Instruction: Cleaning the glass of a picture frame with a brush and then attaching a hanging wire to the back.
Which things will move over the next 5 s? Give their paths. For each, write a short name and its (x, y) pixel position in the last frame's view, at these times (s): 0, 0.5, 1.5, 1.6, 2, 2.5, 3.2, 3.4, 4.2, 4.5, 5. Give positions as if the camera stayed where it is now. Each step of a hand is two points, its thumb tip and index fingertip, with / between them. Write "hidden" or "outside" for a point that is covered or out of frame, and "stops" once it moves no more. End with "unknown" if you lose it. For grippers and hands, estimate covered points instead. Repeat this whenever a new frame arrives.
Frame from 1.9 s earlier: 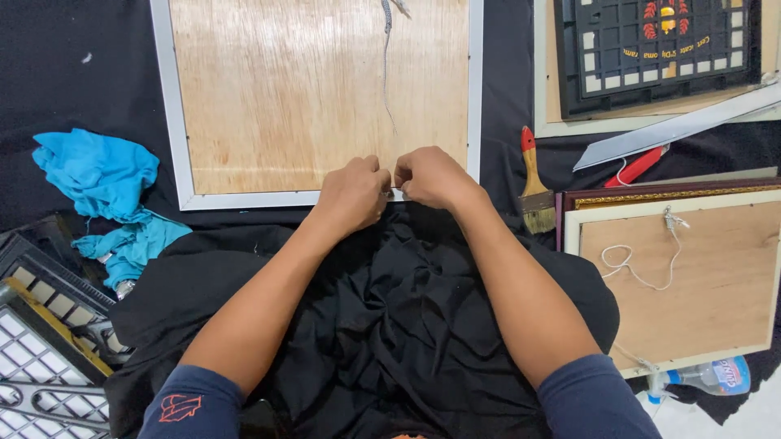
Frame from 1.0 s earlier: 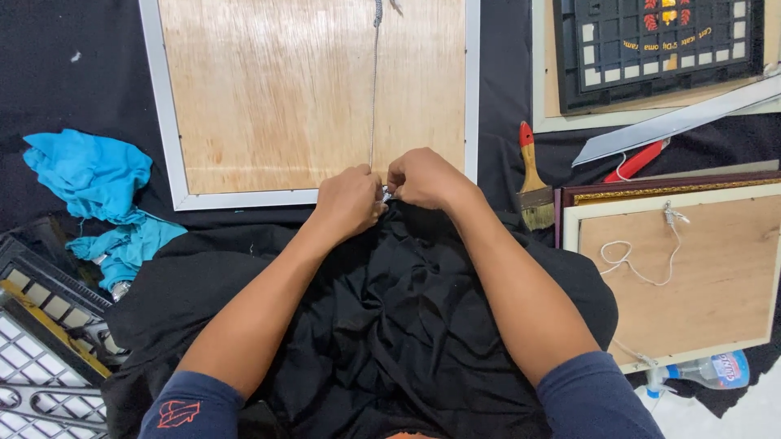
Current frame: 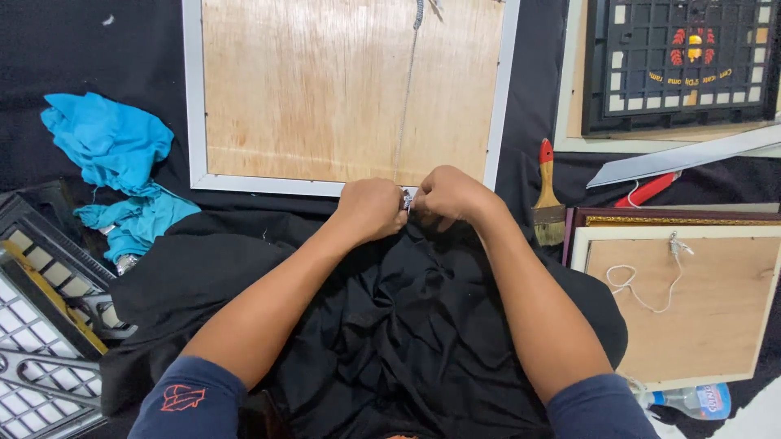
left hand: (397, 212)/(393, 211) (401, 200)/(399, 201) (399, 185)/(391, 186) (407, 195)/(400, 194) (405, 202)/(397, 202) (405, 202)/(396, 200) (406, 202)/(399, 203) (406, 203)/(398, 202) (404, 199)/(398, 197) (401, 200)/(395, 197) (408, 202)/(403, 198)

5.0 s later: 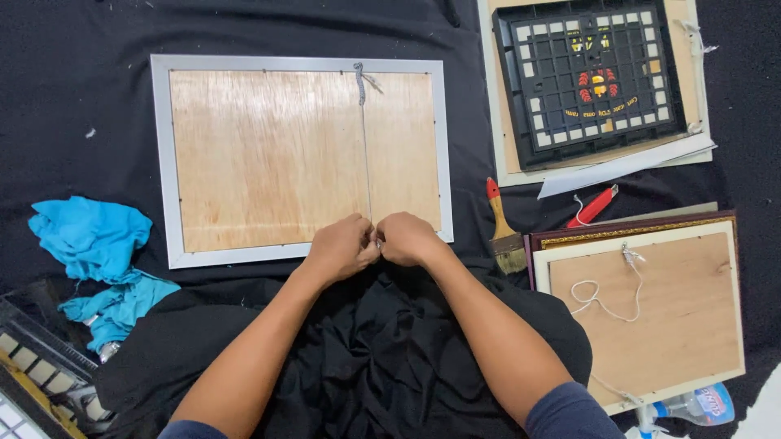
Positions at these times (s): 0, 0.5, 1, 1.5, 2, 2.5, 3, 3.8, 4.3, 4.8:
left hand: (371, 245)/(367, 243) (372, 244)/(365, 247) (372, 246)/(369, 247) (365, 242)/(366, 239) (366, 257)/(365, 252) (369, 258)/(357, 257) (367, 261)/(356, 261) (360, 266)/(343, 248) (358, 227)/(357, 224) (361, 225)/(359, 225)
right hand: (383, 245)/(382, 240) (381, 245)/(387, 250) (383, 242)/(390, 247) (378, 242)/(380, 242) (379, 240)/(386, 250) (378, 243)/(387, 248) (377, 246)/(388, 249) (373, 228)/(378, 237) (383, 235)/(367, 238) (374, 245)/(379, 239)

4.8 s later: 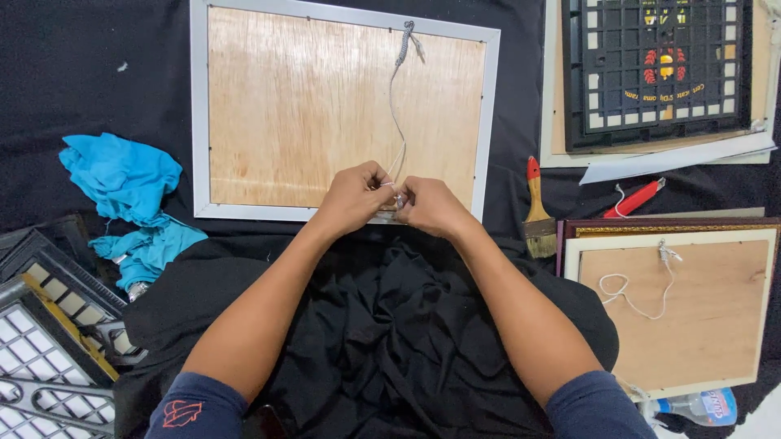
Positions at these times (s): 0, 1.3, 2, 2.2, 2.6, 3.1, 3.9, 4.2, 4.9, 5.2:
thin grey-white hanging cord: (404, 144) (403, 137) (401, 139) (401, 140) (390, 141) (392, 144) (386, 141) (383, 141) (386, 126) (390, 130)
left hand: (390, 190)/(387, 190) (396, 183)/(390, 187) (393, 182)/(388, 183) (394, 181)/(390, 183) (391, 184)/(383, 191) (396, 185)/(382, 190) (395, 181)/(376, 185) (389, 177)/(378, 178) (401, 167)/(387, 164) (403, 168)/(389, 171)
right hand: (398, 212)/(404, 206) (393, 206)/(397, 196) (403, 191)/(387, 183) (389, 212)/(398, 195) (407, 206)/(415, 208) (425, 185)/(429, 194) (404, 208)/(399, 199) (420, 193)/(417, 189) (403, 196)/(399, 198) (390, 209)/(403, 206)

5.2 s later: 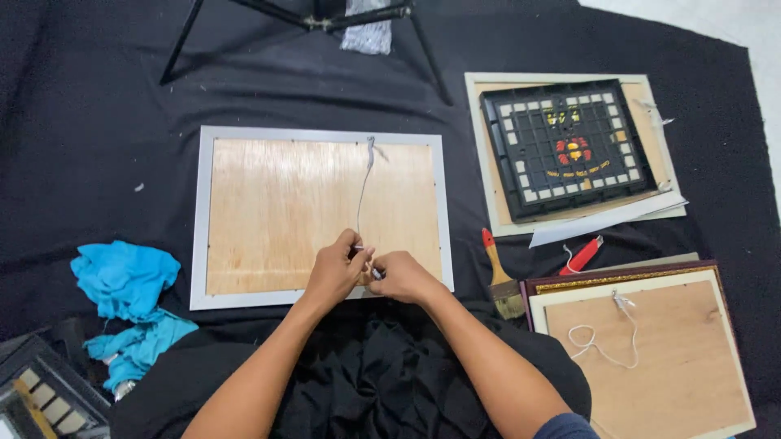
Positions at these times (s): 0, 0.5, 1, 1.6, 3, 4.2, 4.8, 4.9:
right hand: (368, 288)/(380, 285) (377, 261)/(379, 254) (370, 283)/(373, 277) (391, 266)/(393, 269) (361, 285)/(369, 280) (385, 269)/(385, 270) (372, 277)/(380, 274) (381, 273)/(389, 275)

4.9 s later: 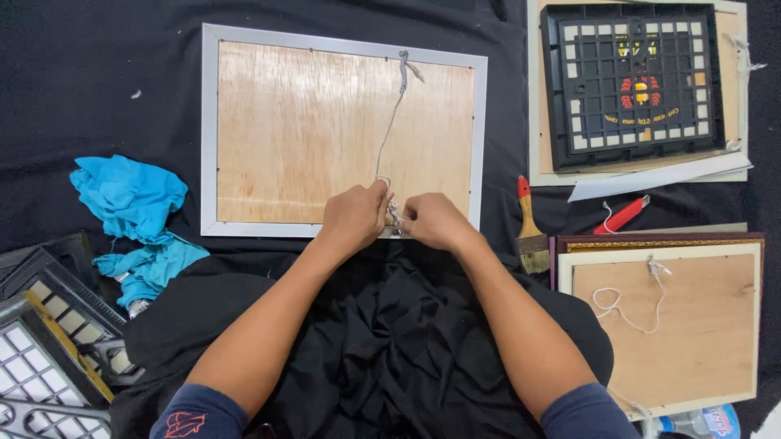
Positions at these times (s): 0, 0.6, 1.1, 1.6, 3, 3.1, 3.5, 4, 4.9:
thin grey-white hanging cord: (379, 154) (394, 151) (392, 152) (382, 153) (412, 158) (409, 159) (394, 158) stops
left hand: (388, 195)/(378, 203) (400, 198)/(391, 209) (394, 205)/(386, 206) (389, 192)/(387, 211) (404, 215)/(401, 215) (405, 214)/(399, 213) (391, 197)/(387, 212) (401, 191)/(398, 211) (397, 200)/(389, 208)
right hand: (405, 222)/(412, 224) (418, 194)/(417, 196) (413, 198)/(405, 183) (399, 219)/(402, 227) (408, 186)/(406, 196) (407, 192)/(406, 199) (408, 230)/(414, 233) (410, 226)/(411, 229) (418, 202)/(415, 186)

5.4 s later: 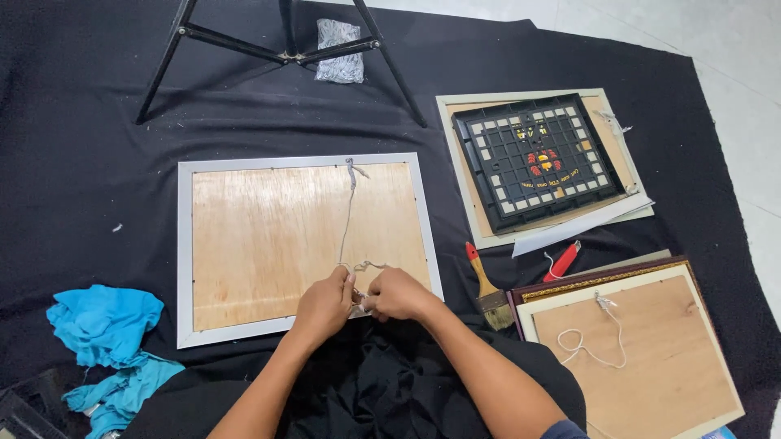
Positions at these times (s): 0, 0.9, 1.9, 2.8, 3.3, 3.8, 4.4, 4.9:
thin grey-white hanging cord: (343, 244) (359, 241) (346, 244) (341, 240) (350, 239) (349, 241) (341, 241) (336, 238)
left hand: (351, 275)/(347, 293) (365, 281)/(359, 288) (353, 279)/(352, 289) (348, 271)/(357, 276) (354, 281)/(359, 280) (359, 283)/(359, 283) (350, 277)/(354, 278) (346, 269)/(352, 275)
right hand: (368, 305)/(372, 311) (371, 275)/(373, 277) (373, 298)/(374, 302) (381, 295)/(384, 299) (402, 245)/(401, 246) (383, 278)/(376, 278) (374, 296)/(380, 295) (379, 253)/(384, 261)

